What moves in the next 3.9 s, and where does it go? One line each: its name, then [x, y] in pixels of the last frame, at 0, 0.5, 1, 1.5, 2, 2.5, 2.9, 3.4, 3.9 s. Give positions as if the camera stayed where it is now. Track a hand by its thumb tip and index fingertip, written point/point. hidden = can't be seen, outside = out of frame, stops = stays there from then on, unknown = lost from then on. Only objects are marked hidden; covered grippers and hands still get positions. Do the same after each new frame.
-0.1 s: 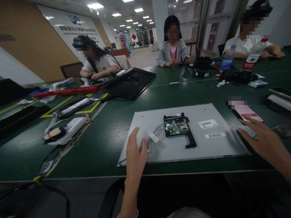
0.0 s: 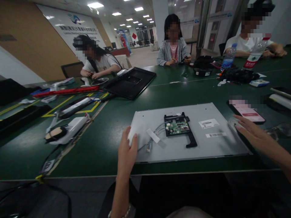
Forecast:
grey flat display panel: [182, 132] [177, 133] [147, 133] [128, 131] [124, 131] stops
green circuit board in black bracket: [177, 126] [177, 126] [177, 126] [177, 126] [124, 122] [116, 115] [119, 116] stops
left hand: [136, 136]/[131, 126] [121, 129]/[117, 123] [109, 137]/[90, 134] [109, 137]/[89, 132] [137, 133]/[133, 122] [130, 119]/[125, 113] [110, 128]/[105, 127] [106, 107]/[106, 106] unknown
right hand: [237, 126]/[234, 118] [233, 119]/[225, 113] [185, 150]/[178, 136] [159, 149]/[157, 134] [155, 147]/[153, 134] stops

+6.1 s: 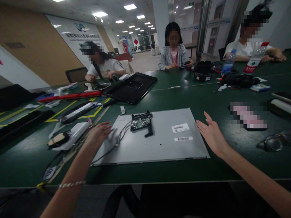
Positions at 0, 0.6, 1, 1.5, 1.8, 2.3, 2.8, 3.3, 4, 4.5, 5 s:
grey flat display panel: [154, 136] [175, 136] [180, 135] [184, 134] stops
green circuit board in black bracket: [141, 122] [141, 122] [141, 122] [141, 122] [141, 122] [169, 118] [180, 127] [181, 129] [184, 133] stops
long white tape strip: [122, 110] [122, 110] [122, 110] [122, 110] [122, 110] [122, 110] [122, 110] [122, 110] [122, 110] [127, 110] [132, 110]
left hand: [109, 128]/[110, 123] [130, 128]/[130, 124] [139, 130]/[139, 125] [148, 133]/[147, 125] [151, 135]/[149, 126] [168, 125]/[165, 107] [176, 138]/[175, 113] [171, 142]/[173, 115] [172, 145]/[174, 119] [127, 111]/[131, 110] [132, 114]/[134, 114]
right hand: [206, 119]/[205, 113] [211, 121]/[212, 112] [210, 130]/[209, 121] [199, 126]/[200, 117] [191, 123]/[192, 115] [192, 123]/[192, 115] [192, 123]/[193, 116] [197, 122]/[193, 117] [187, 132]/[185, 119] stops

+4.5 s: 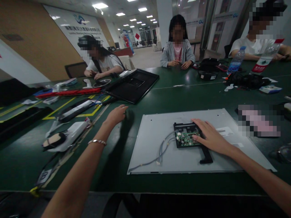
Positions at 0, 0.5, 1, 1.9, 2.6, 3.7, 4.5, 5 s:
green circuit board in black bracket: [187, 136] [188, 136] [188, 137] [189, 137] [189, 138] [191, 137] [191, 138] [192, 142]
long white tape strip: [129, 110] [134, 110] [152, 123] [146, 123] hidden [147, 126] [148, 125] [157, 135]
small white tape piece: hidden hidden hidden [152, 131] hidden [194, 124] [191, 127] [191, 127]
left hand: [129, 111]/[132, 110] [134, 114]/[135, 114] [151, 133]/[154, 131] [145, 136]/[149, 134] [159, 126]/[160, 128] [190, 124]/[189, 125] [149, 123]/[150, 118] [153, 125]/[154, 124]
right hand: [194, 136]/[191, 120] [194, 136]/[191, 120] [194, 136]/[191, 121] [194, 136]/[191, 123] [195, 137]/[196, 116] [194, 139]/[195, 117] [198, 134]/[197, 118] [198, 142]/[193, 122]

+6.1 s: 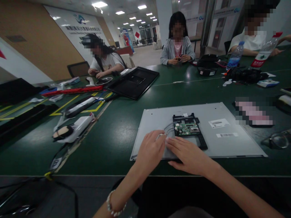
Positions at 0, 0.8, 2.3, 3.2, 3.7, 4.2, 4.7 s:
grey flat display panel: [191, 131] [191, 131] [191, 131] [137, 128] [130, 128] stops
green circuit board in black bracket: [186, 127] [186, 127] [186, 127] [186, 127] [186, 127] [132, 119] [125, 112]
long white tape strip: [165, 139] [164, 135] [114, 131] stops
left hand: [162, 139]/[167, 137] [167, 140]/[166, 134] [128, 139]/[120, 131] [126, 141]/[114, 134] [135, 138]/[127, 128] [138, 136]/[139, 126] [134, 122]/[133, 116]
right hand: [170, 164]/[165, 146] [170, 179]/[168, 150] [229, 125]/[227, 116] [166, 147]/[165, 130] [158, 143]/[158, 128] unknown

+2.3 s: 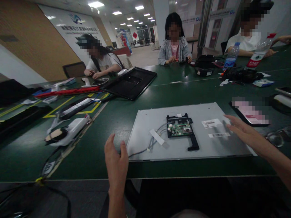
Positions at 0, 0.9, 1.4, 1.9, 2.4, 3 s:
grey flat display panel: [185, 131] [133, 130] [127, 130] stops
green circuit board in black bracket: [180, 127] [180, 127] [180, 127] [128, 121] [120, 114] [125, 112]
left hand: [124, 142]/[116, 134] [121, 144]/[109, 136] [131, 141]/[123, 130] [135, 138]/[136, 128] [130, 124]/[129, 117] [101, 129]/[102, 127]
right hand: [226, 125]/[224, 116] [163, 149]/[162, 132] [155, 145]/[155, 129] unknown

